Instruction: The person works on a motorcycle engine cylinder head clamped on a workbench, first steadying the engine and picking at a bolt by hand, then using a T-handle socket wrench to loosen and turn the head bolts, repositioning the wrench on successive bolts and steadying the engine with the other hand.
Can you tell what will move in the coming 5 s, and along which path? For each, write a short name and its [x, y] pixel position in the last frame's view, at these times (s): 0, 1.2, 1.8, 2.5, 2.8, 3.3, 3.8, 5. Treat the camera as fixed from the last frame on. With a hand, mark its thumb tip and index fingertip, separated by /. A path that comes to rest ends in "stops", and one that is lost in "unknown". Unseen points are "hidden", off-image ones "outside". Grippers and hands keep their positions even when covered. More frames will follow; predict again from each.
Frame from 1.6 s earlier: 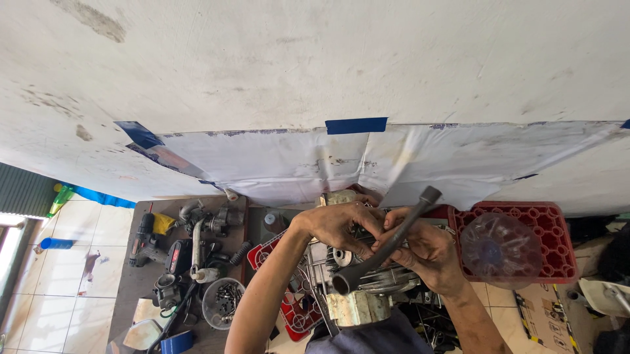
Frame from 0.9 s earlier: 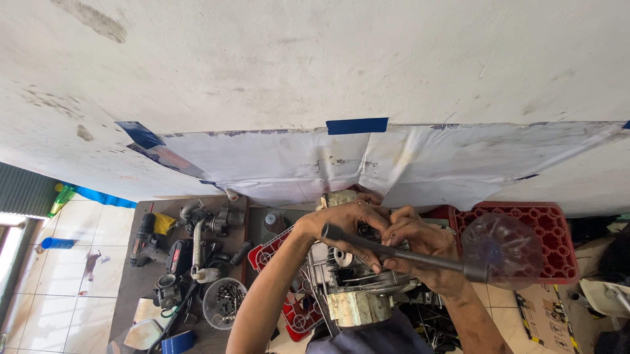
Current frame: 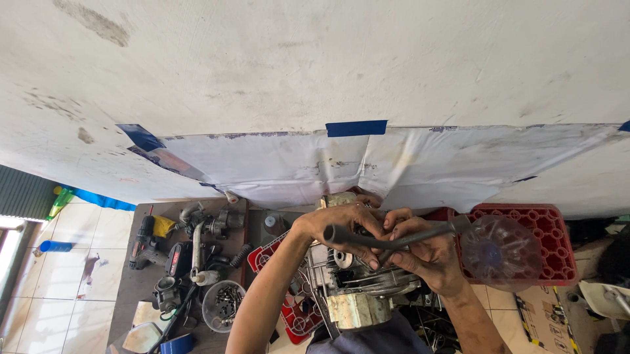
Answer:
Y-shaped metal socket wrench: [393, 245] [392, 245] [396, 229] [472, 223] [442, 225] [401, 231] [233, 294] [477, 268]
small metal nut: hidden hidden hidden hidden [377, 275] [328, 254] [199, 338] hidden
left hand: [372, 272]/[372, 259] [373, 268]/[375, 258] [379, 253]/[391, 241] [370, 259]/[372, 244] [376, 281]/[378, 258] [330, 266]/[330, 248] [207, 340]/[199, 330] [404, 272]/[410, 252]
right hand: [394, 259]/[393, 241] [394, 253]/[407, 237] [403, 252]/[414, 228] [466, 241]/[452, 238] [430, 231]/[427, 225] [389, 236]/[390, 217] [234, 311]/[233, 306] [457, 265]/[465, 245]

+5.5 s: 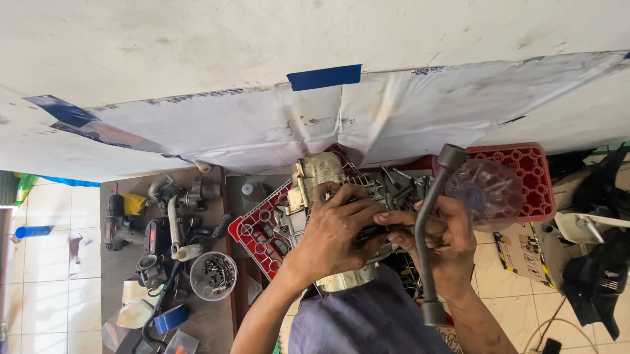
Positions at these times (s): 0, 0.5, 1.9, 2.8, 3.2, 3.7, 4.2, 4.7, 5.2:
Y-shaped metal socket wrench: [419, 232] [413, 220] [412, 226] [401, 229] [405, 222] [411, 228] [405, 224] [427, 219] [416, 211]
left hand: [381, 244]/[383, 214] [372, 209]/[383, 195] [381, 234]/[399, 222] [382, 241]/[396, 224] [375, 231]/[394, 220] [362, 222]/[387, 195] [354, 227]/[382, 191] [356, 230]/[381, 193] [357, 233]/[382, 193]
right hand: [399, 232]/[420, 203] [409, 226]/[436, 208] [411, 227]/[409, 209] [402, 232]/[432, 211] [406, 230]/[409, 213] [399, 236]/[406, 218] [406, 232]/[419, 219] [406, 226]/[413, 211] [400, 226]/[410, 210]

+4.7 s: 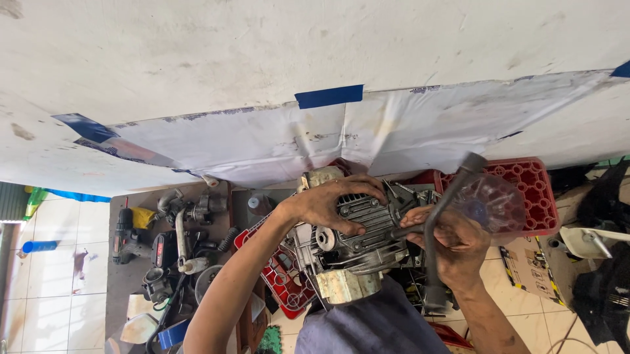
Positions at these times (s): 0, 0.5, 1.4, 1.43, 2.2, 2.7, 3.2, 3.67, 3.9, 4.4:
Y-shaped metal socket wrench: [429, 227] [418, 220] [422, 223] [421, 222] [418, 223] [416, 230] [417, 235] [442, 197] [501, 180] [425, 183]
left hand: [361, 239]/[385, 203] [362, 242]/[385, 203] [360, 239]/[382, 200] [360, 239]/[381, 198] [362, 240]/[385, 202] [363, 239]/[386, 203] [364, 238]/[387, 202] [380, 234]/[393, 209] [371, 232]/[378, 208] [372, 202]/[367, 177]
right hand: [409, 234]/[416, 220] [403, 235]/[412, 219] [403, 239]/[409, 219] [404, 239]/[410, 221] [410, 234]/[419, 216] [406, 238]/[409, 224] [412, 237]/[405, 226] [425, 210]/[426, 195] [481, 196]/[478, 192] [427, 192]/[418, 193]

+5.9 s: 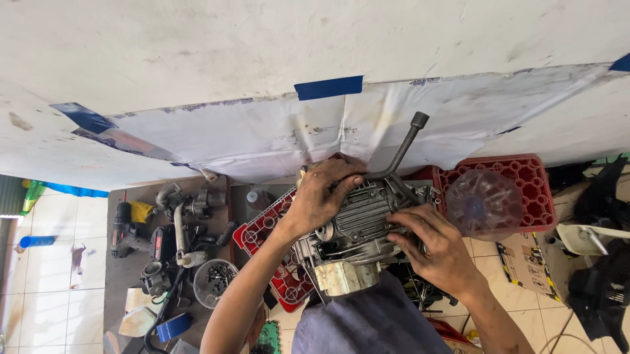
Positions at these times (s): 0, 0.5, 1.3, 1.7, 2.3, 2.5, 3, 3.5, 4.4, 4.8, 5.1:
Y-shaped metal socket wrench: [389, 174] [390, 177] [442, 212] [420, 226] [417, 226] [415, 214] [421, 212] [420, 220] [422, 213] [403, 222] [433, 215]
left hand: [360, 180]/[363, 168] [361, 186]/[364, 174] [390, 214]/[405, 189] [377, 214]/[391, 203] [390, 238]/[394, 224] [390, 241]/[399, 219] [390, 232]/[397, 216] [388, 240]/[403, 208] [387, 245]/[400, 222] [379, 233]/[387, 227] [392, 239]/[401, 218]
right hand: [392, 236]/[390, 219] [394, 233]/[393, 215] [418, 226]/[421, 211] [411, 227]/[407, 213] [404, 233]/[406, 213] [405, 226]/[418, 204] [413, 222]/[425, 206] [403, 230]/[411, 208] [399, 227]/[405, 209] [404, 226]/[411, 204] [400, 225]/[407, 207]

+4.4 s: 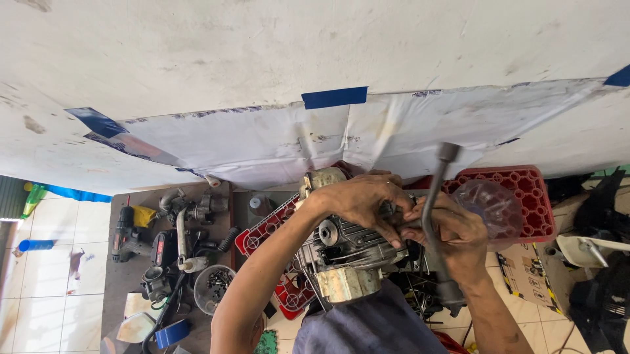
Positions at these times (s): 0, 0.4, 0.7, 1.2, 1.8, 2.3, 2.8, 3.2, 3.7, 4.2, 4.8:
Y-shaped metal socket wrench: [426, 219] [408, 228] [437, 221] [428, 221] [414, 233] [446, 215] [416, 204] [365, 215] [348, 218] [456, 209] [452, 229]
small metal nut: hidden hidden hidden hidden hidden hidden [389, 218] [299, 259] hidden hidden hidden
left hand: [392, 251]/[405, 228] [385, 238]/[393, 233] [397, 245]/[406, 225] [394, 242]/[406, 229] [388, 238]/[402, 231] [387, 240]/[399, 227] [380, 230]/[387, 215] [300, 266]/[294, 250] [199, 292]/[188, 290] [332, 242]/[332, 232] [372, 252]/[359, 197]
right hand: [404, 233]/[410, 216] [409, 232]/[416, 210] [405, 231]/[412, 213] [407, 236]/[411, 220] [410, 234]/[406, 219] [443, 227]/[434, 213] [405, 216]/[403, 208] [357, 224]/[346, 200] [346, 228]/[334, 202] [457, 218]/[449, 186] [458, 230]/[439, 221]

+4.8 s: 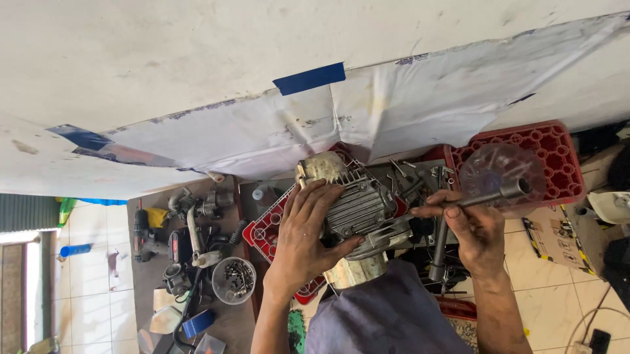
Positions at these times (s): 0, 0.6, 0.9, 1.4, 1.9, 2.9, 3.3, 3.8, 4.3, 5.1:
Y-shaped metal socket wrench: [445, 208] [450, 197] [447, 191] [432, 198] [441, 187] [357, 176] [267, 185] [279, 203] [283, 202] [290, 202]
left hand: [359, 240]/[340, 185] [361, 233]/[340, 192] [374, 233]/[346, 177] [372, 232]/[342, 179] [341, 239]/[329, 187] [348, 206]/[347, 174] [258, 204]/[270, 187] [307, 208]/[308, 199] [310, 209]/[311, 202] [339, 242]/[325, 200]
right hand: [450, 210]/[432, 200] [449, 201]/[440, 199] [450, 193]/[438, 203] [430, 194]/[425, 210] [458, 171]/[453, 191] [356, 179]/[351, 174] [368, 218]/[360, 186] [367, 238]/[346, 185] [369, 238]/[349, 180] [389, 225]/[382, 188]

